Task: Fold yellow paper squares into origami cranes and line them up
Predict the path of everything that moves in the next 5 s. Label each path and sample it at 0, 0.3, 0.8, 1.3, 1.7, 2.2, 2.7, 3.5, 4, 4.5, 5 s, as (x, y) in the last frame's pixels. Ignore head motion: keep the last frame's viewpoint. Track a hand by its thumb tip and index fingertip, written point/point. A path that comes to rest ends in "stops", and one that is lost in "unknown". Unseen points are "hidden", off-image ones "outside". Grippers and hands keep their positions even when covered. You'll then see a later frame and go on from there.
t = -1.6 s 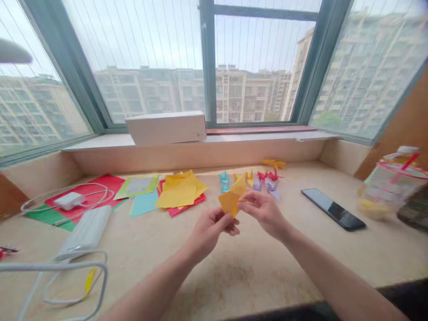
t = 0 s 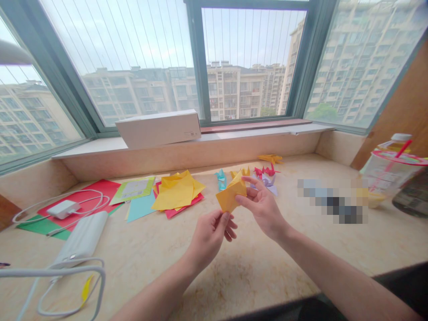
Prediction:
partly folded yellow origami paper: (232, 193) (233, 193) (232, 192) (227, 195) (234, 209) (235, 215) (238, 215) (235, 214) (225, 193) stops
left hand: (232, 213)/(234, 222) (232, 212)/(234, 221) (230, 209)/(231, 219) (221, 204)/(223, 204) (228, 212)/(232, 214) (227, 209)/(234, 209) (227, 209)/(234, 213) (225, 209)/(229, 212) (211, 198)/(212, 200) (235, 212)/(231, 217) (230, 212)/(227, 219)
right hand: (238, 197)/(242, 179) (239, 194)/(241, 174) (240, 192)/(238, 184) (234, 200)/(231, 188) (235, 203)/(235, 189) (237, 210)/(228, 209) (240, 210)/(231, 215) (239, 216)/(230, 218) (238, 197)/(244, 176) (233, 200)/(227, 198) (228, 211)/(223, 210)

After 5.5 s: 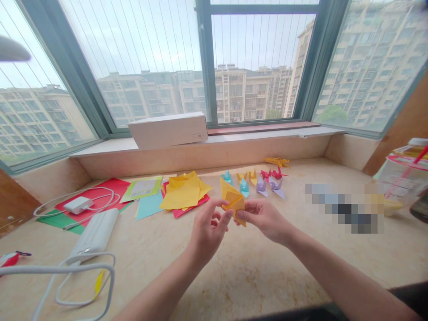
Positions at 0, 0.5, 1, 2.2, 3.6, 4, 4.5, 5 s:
partly folded yellow origami paper: (233, 200) (233, 200) (229, 204) (220, 202) (231, 212) (231, 208) stops
left hand: (232, 211)/(228, 207) (231, 208)/(224, 210) (234, 209)/(218, 189) (229, 206)/(228, 210) (242, 217)/(244, 221) (242, 219)/(243, 221) (232, 207)/(240, 220) (232, 208)/(242, 223)
right hand: (237, 215)/(232, 218) (237, 214)/(231, 214) (233, 219)/(232, 206) (232, 219)/(229, 227) (234, 214)/(233, 209) (237, 212)/(238, 210) (239, 213)/(232, 210) (242, 215)/(233, 212)

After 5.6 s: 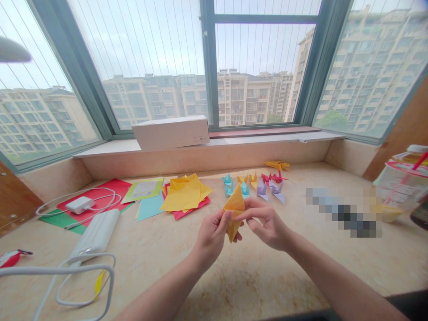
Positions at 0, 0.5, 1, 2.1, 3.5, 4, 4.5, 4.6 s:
partly folded yellow origami paper: (234, 210) (236, 205) (236, 199) (245, 199) (238, 204) (235, 203) (235, 210) (236, 209)
left hand: (232, 210)/(239, 223) (236, 212)/(240, 220) (237, 212)/(236, 228) (237, 221)/(239, 226) (243, 220)/(243, 229) (240, 218)/(243, 228) (232, 210)/(239, 217) (231, 209)/(239, 217)
right hand: (247, 221)/(234, 223) (240, 215)/(237, 205) (237, 212)/(237, 202) (247, 198)/(249, 195) (238, 212)/(240, 207) (239, 215)/(236, 210) (242, 215)/(238, 211) (242, 213)/(238, 210)

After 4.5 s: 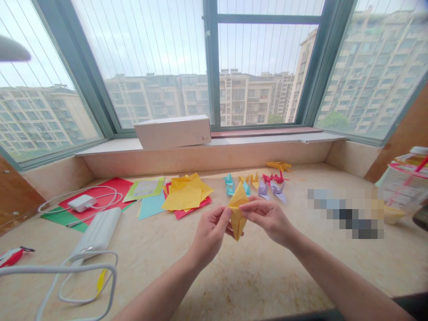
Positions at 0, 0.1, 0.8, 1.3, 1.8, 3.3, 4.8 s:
partly folded yellow origami paper: (237, 210) (238, 209) (238, 209) (236, 207) (237, 212) (250, 234) (243, 228)
left hand: (235, 210)/(241, 217) (234, 209)/(241, 216) (236, 210)/(237, 223) (234, 210)/(237, 217) (240, 216)/(240, 219) (256, 239)/(255, 245) (250, 230)/(248, 238)
right hand: (244, 215)/(240, 211) (245, 213)/(240, 210) (243, 213)/(244, 206) (242, 209)/(238, 207) (239, 214)/(237, 217) (247, 201)/(239, 209) (241, 209)/(237, 215)

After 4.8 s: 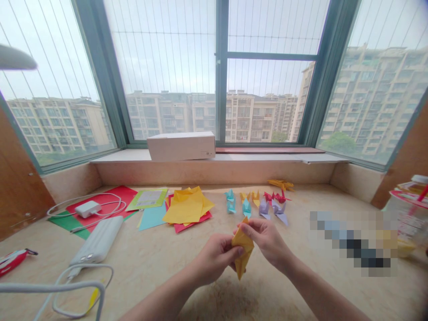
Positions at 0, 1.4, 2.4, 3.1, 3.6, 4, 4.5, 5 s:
partly folded yellow origami paper: (242, 247) (229, 222) (237, 226) (231, 228) (232, 229) (240, 225) stops
left hand: (248, 249)/(247, 259) (233, 224)/(234, 233) (243, 238)/(240, 232) (229, 219)/(233, 222) (228, 219)/(228, 209) (235, 230)/(239, 213) (242, 237)/(242, 217) (241, 238)/(240, 216)
right hand: (241, 226)/(237, 233) (239, 233)/(233, 225) (246, 222)/(242, 220) (238, 235)/(238, 244) (238, 235)/(233, 228) (234, 240)/(236, 238) (241, 234)/(236, 236) (242, 228)/(238, 230)

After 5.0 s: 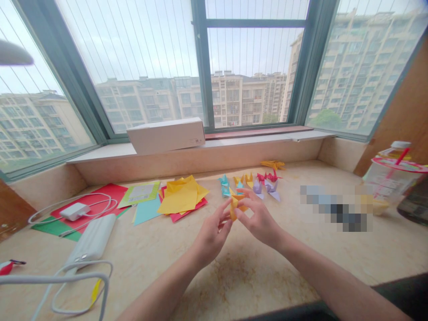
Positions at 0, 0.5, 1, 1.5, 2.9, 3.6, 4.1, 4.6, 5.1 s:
partly folded yellow origami paper: (235, 205) (232, 210) (232, 211) (232, 213) (230, 209) (231, 212) (228, 216) stops
left hand: (235, 219)/(233, 199) (238, 223)/(230, 197) (236, 219)/(231, 196) (235, 219)/(233, 205) (226, 214)/(228, 198) (226, 218)/(229, 198) (228, 220)/(230, 202) (231, 215)/(224, 205) (226, 211)/(229, 214)
right hand: (236, 210)/(232, 212) (232, 213)/(231, 217) (233, 211)/(231, 215) (234, 213)/(232, 219) (236, 213)/(227, 199) (237, 211)/(228, 200) (234, 216)/(225, 210) (235, 214)/(235, 212) (237, 211)/(236, 209)

